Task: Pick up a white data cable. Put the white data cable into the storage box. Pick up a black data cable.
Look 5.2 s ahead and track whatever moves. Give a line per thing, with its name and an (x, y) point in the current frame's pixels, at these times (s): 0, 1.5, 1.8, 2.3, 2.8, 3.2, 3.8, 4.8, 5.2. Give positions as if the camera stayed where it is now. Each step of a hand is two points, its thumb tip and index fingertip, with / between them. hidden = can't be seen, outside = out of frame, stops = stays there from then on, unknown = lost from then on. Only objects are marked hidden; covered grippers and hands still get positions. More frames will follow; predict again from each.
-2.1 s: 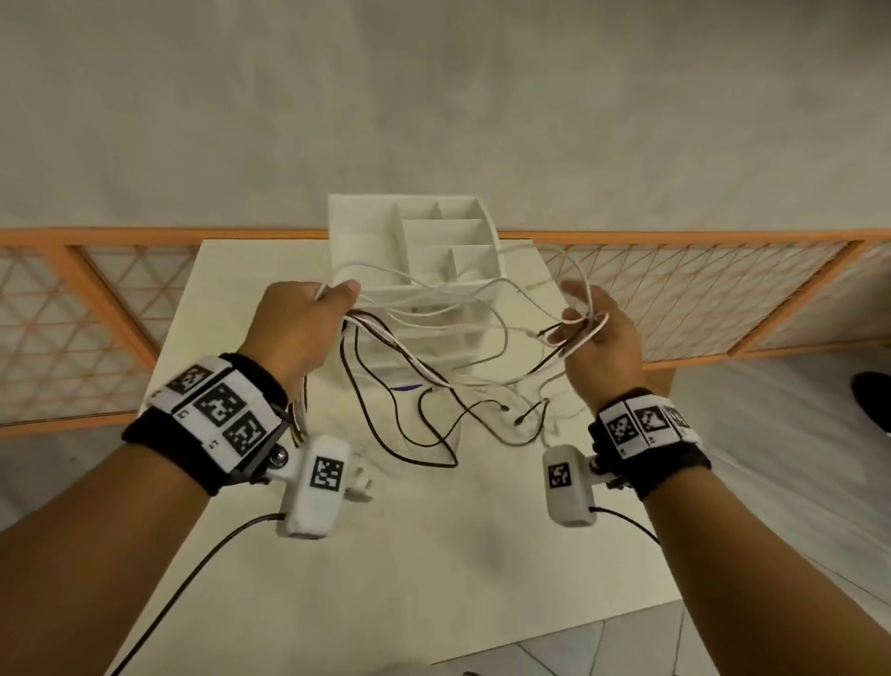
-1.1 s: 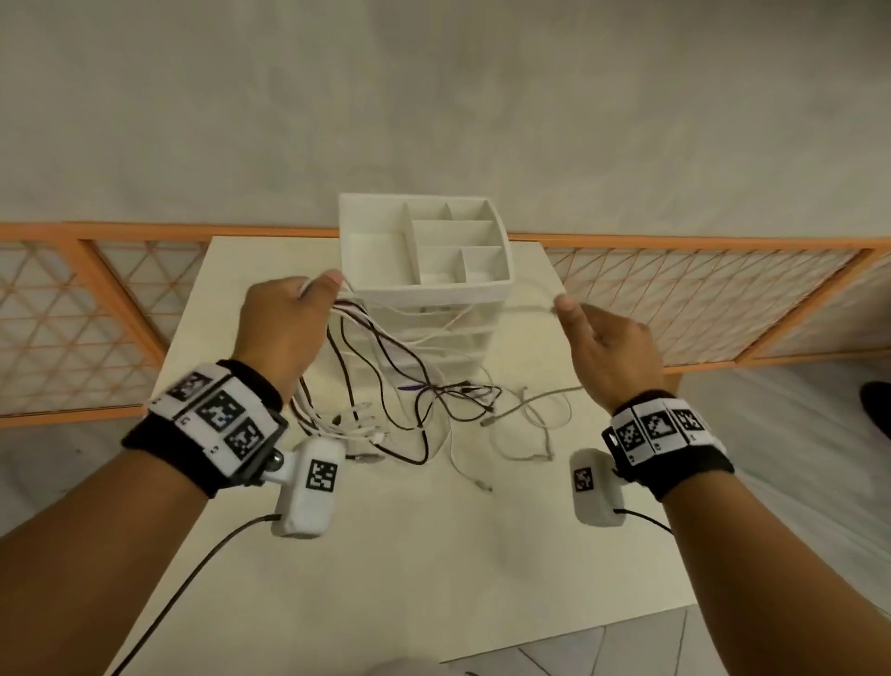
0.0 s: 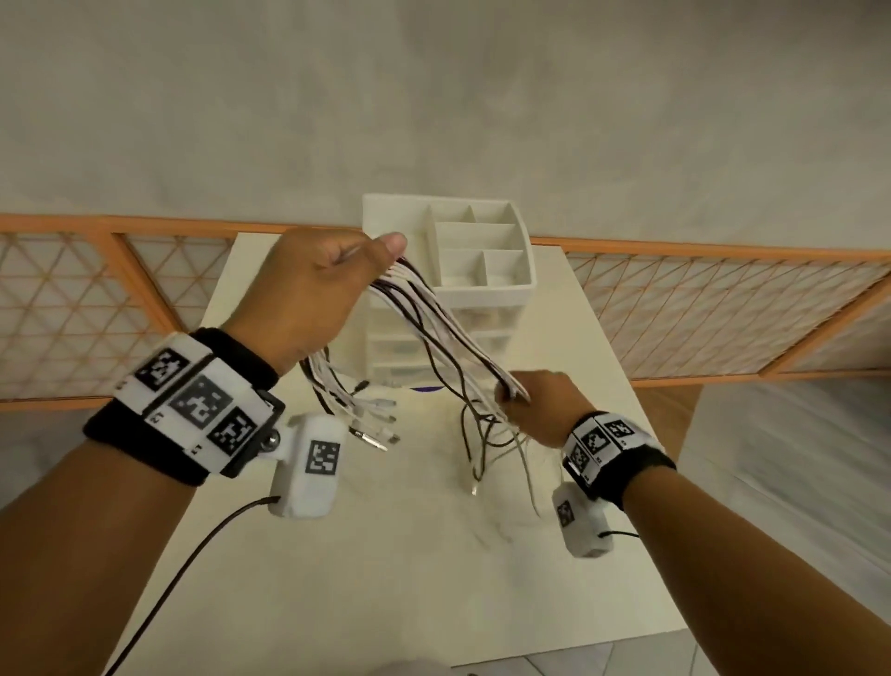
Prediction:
bundle of black and white data cables: (429, 323) (426, 344) (423, 316) (421, 305) (408, 342) (428, 345) (388, 293) (444, 324) (448, 313)
left hand: (400, 239)/(340, 291) (406, 237)/(379, 277) (383, 191)/(400, 252) (340, 191)/(344, 242) (359, 224)/(339, 270) (421, 231)/(380, 288) (310, 152)/(303, 204) (402, 230)/(369, 274) (403, 194)/(363, 250)
right hand: (507, 401)/(507, 411) (497, 351)/(513, 293) (450, 436)/(461, 449) (569, 393)/(573, 418) (577, 432)/(576, 388) (443, 341)/(434, 328) (558, 471)/(557, 431) (506, 426)/(538, 432) (576, 405)/(590, 412)

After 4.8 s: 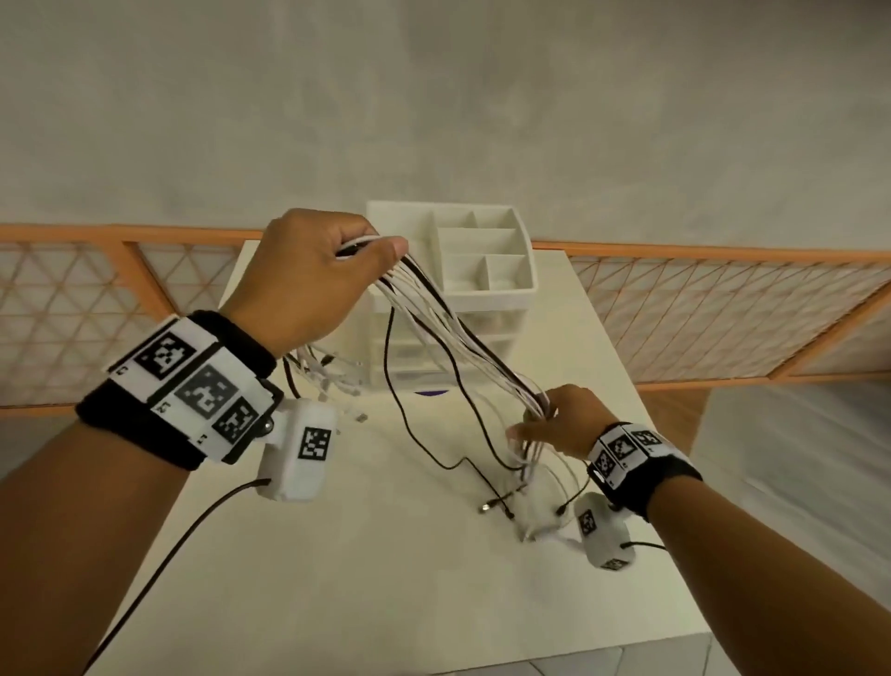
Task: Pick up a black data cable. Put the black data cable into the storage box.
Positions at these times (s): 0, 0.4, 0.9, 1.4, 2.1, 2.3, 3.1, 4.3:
bundle of black and white data cables: (445, 328) (449, 317) (458, 352) (471, 331) (498, 269) (488, 342) (556, 419) (551, 411)
left hand: (403, 236)/(371, 279) (404, 201)/(365, 256) (456, 233)/(432, 288) (429, 264)/(391, 304) (386, 309)/(388, 346) (386, 337)/(380, 370) (461, 466)/(425, 487) (409, 501)/(410, 505)
right hand: (509, 429)/(541, 435) (579, 408)/(593, 415) (496, 350)/(535, 257) (542, 374)/(558, 395) (613, 232)/(599, 213) (586, 330)/(566, 323) (452, 494)/(472, 506) (410, 516)/(398, 468)

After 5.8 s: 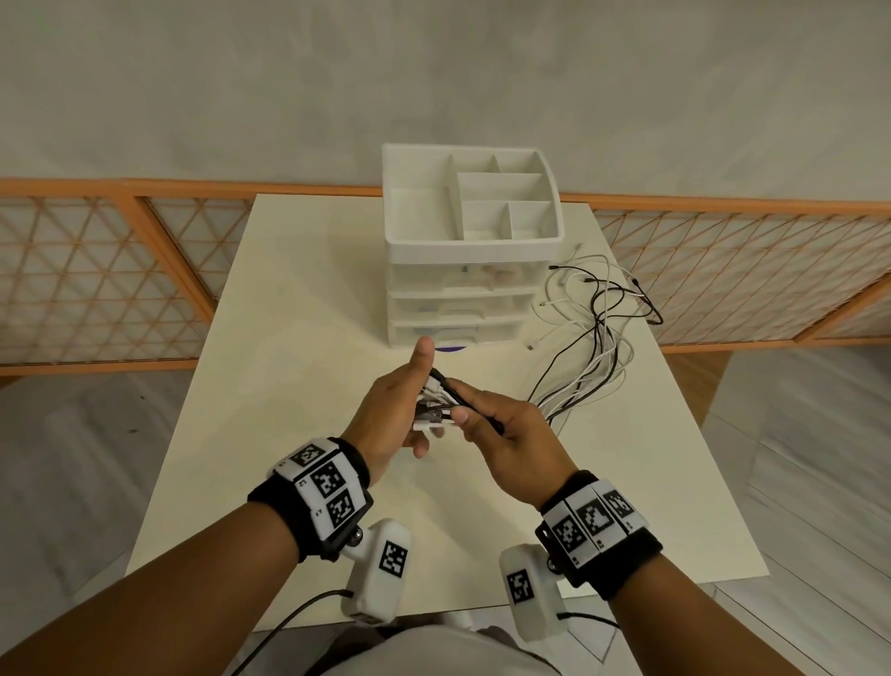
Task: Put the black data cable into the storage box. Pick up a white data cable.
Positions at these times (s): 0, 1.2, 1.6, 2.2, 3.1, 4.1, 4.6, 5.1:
bundle of black and white data cables: (574, 369) (579, 367) (581, 366) (586, 367) (581, 368) (520, 338) (519, 288) (455, 338)
left hand: (431, 340)/(452, 395) (438, 385)/(427, 389) (471, 362)/(445, 329) (456, 346)/(446, 362) (433, 357)/(411, 365) (442, 293)/(433, 341) (447, 243)/(460, 295) (499, 311)/(489, 331)
right hand: (458, 407)/(440, 373) (460, 396)/(441, 375) (452, 390)/(435, 384) (445, 395)/(436, 365) (474, 409)/(489, 422) (526, 354)/(510, 313) (536, 319)/(514, 330) (517, 327)/(510, 254)

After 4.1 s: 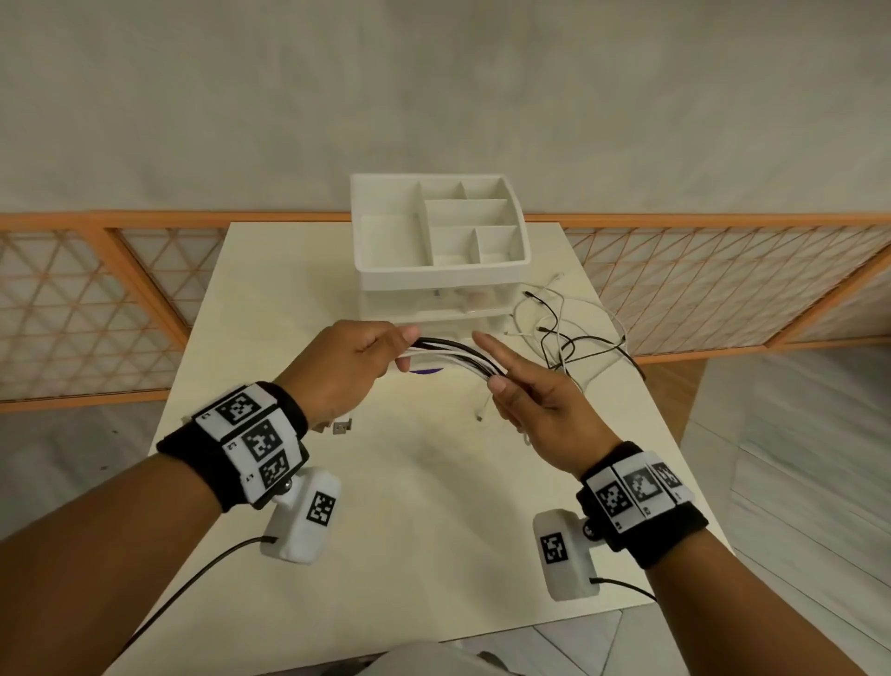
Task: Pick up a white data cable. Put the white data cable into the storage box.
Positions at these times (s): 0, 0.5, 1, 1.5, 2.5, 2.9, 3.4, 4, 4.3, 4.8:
bundle of black and white data cables: (487, 362) (484, 314) (422, 366) (430, 364) (443, 383) (434, 371) (416, 346) (410, 319) (413, 307) (370, 279)
left hand: (409, 321)/(403, 368) (409, 274)/(428, 321) (464, 338)/(456, 357) (455, 376)/(451, 378) (454, 355)/(430, 404) (454, 392)/(449, 404) (435, 328)/(425, 373) (441, 306)/(442, 323) (458, 310)/(450, 316) (392, 273)/(407, 265)
right hand: (495, 377)/(478, 338) (502, 344)/(482, 354) (482, 353)/(471, 283) (448, 339)/(430, 323) (498, 372)/(508, 376) (486, 368)/(505, 367) (490, 341)/(481, 341) (421, 391)/(425, 333) (410, 382)/(428, 369) (478, 417)/(486, 385)

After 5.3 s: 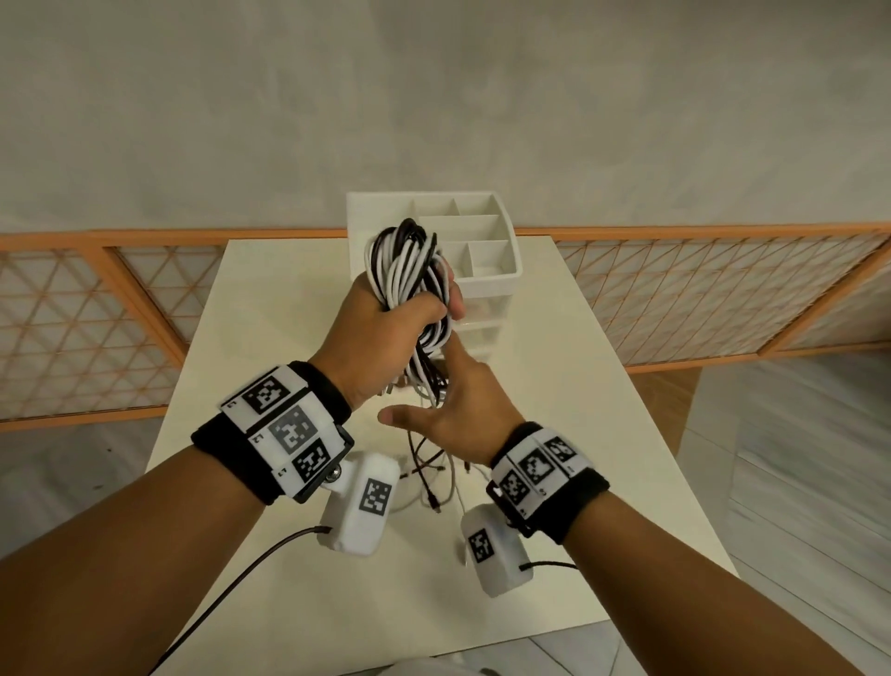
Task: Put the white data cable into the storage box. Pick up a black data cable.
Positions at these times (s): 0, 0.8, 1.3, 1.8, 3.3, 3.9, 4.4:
bundle of black and white data cables: (412, 307) (451, 384) (435, 355) (430, 355) (402, 323) (457, 375) (426, 361)
left hand: (435, 305)/(449, 300) (475, 408)/(458, 401) (453, 369)/(459, 365) (464, 371)/(461, 345) (444, 322)/(439, 338) (478, 407)/(473, 381) (457, 383)/(451, 373)
right hand: (381, 412)/(405, 332) (486, 370)/(486, 373) (471, 347)/(484, 345) (474, 335)/(466, 362) (437, 421)/(445, 429) (467, 395)/(489, 400) (476, 357)/(473, 380)

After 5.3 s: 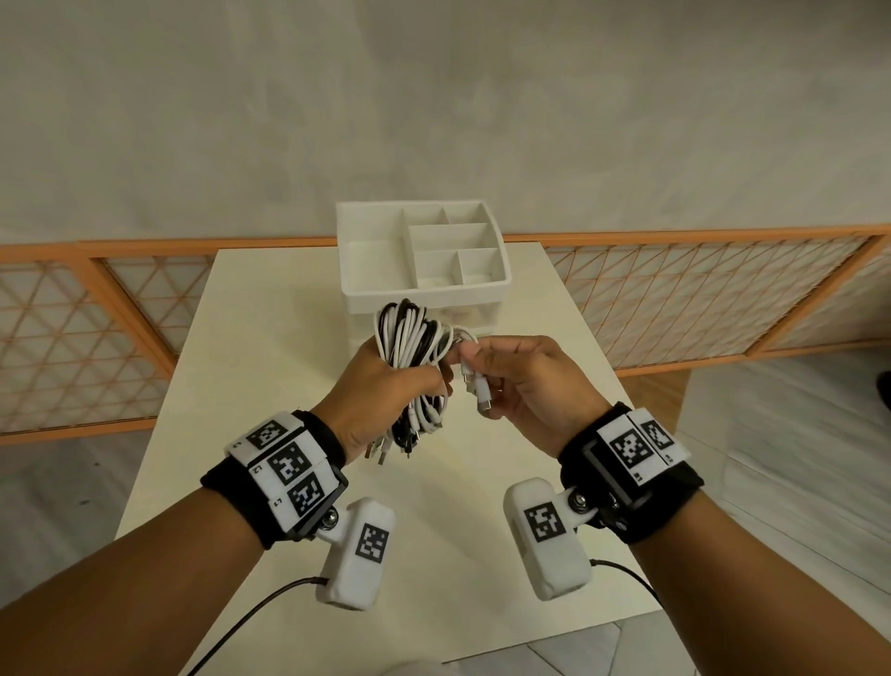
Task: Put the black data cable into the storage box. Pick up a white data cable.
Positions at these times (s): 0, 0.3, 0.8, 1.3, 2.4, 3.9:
left hand: (446, 378)/(459, 366) (444, 376)/(459, 352) (449, 367)/(467, 345) (458, 367)/(472, 351) (450, 380)/(449, 379) (442, 372)/(454, 350)
right hand: (461, 351)/(448, 370) (449, 345)/(439, 357) (446, 346)/(437, 345) (451, 341)/(452, 354) (442, 364)/(431, 379) (393, 409)/(421, 311)

